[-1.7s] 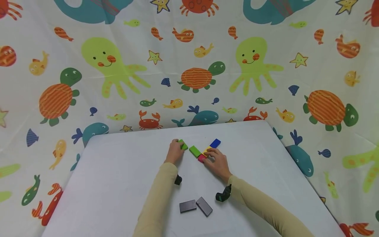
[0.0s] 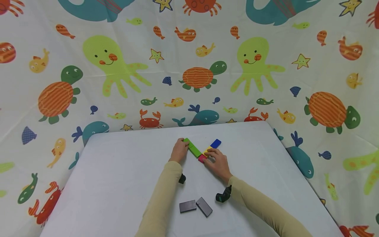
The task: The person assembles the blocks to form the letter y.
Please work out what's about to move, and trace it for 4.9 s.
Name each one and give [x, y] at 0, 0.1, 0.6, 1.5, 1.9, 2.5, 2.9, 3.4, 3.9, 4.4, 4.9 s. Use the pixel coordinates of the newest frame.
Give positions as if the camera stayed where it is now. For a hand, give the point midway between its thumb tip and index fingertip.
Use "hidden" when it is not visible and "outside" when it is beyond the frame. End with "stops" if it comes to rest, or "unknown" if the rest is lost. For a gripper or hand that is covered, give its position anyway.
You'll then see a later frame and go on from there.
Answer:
left hand: [185, 145] [185, 145] [185, 146] [185, 146] [185, 146] [185, 145] [185, 145] [191, 166] [206, 197] [206, 205] [201, 206]

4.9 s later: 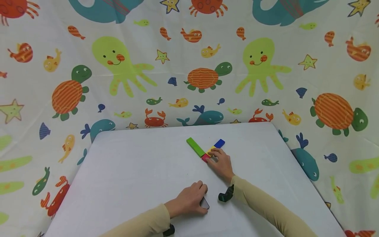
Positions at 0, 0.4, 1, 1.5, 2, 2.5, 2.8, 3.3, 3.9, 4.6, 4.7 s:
dark gray rectangular block: [204, 203] [195, 198] [192, 170] [193, 170] [194, 169] [194, 169] [194, 169] [197, 167] stops
left hand: [203, 204] [195, 197] [190, 172] [191, 173] [192, 172] [192, 172] [192, 172] [195, 170] stops

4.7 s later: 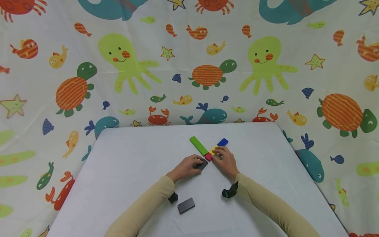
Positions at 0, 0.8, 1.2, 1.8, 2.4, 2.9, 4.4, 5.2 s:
left hand: [200, 169] [201, 167] [201, 167] [202, 167] [201, 166] [201, 166] [192, 190] [186, 210]

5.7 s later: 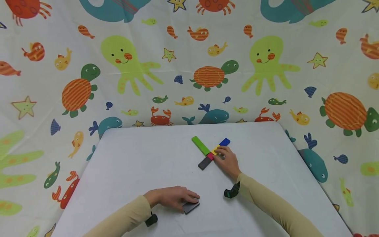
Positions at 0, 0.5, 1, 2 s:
dark gray rectangular block: [191, 207] [193, 193] [192, 176] hidden
left hand: [188, 209] [190, 195] [190, 179] unknown

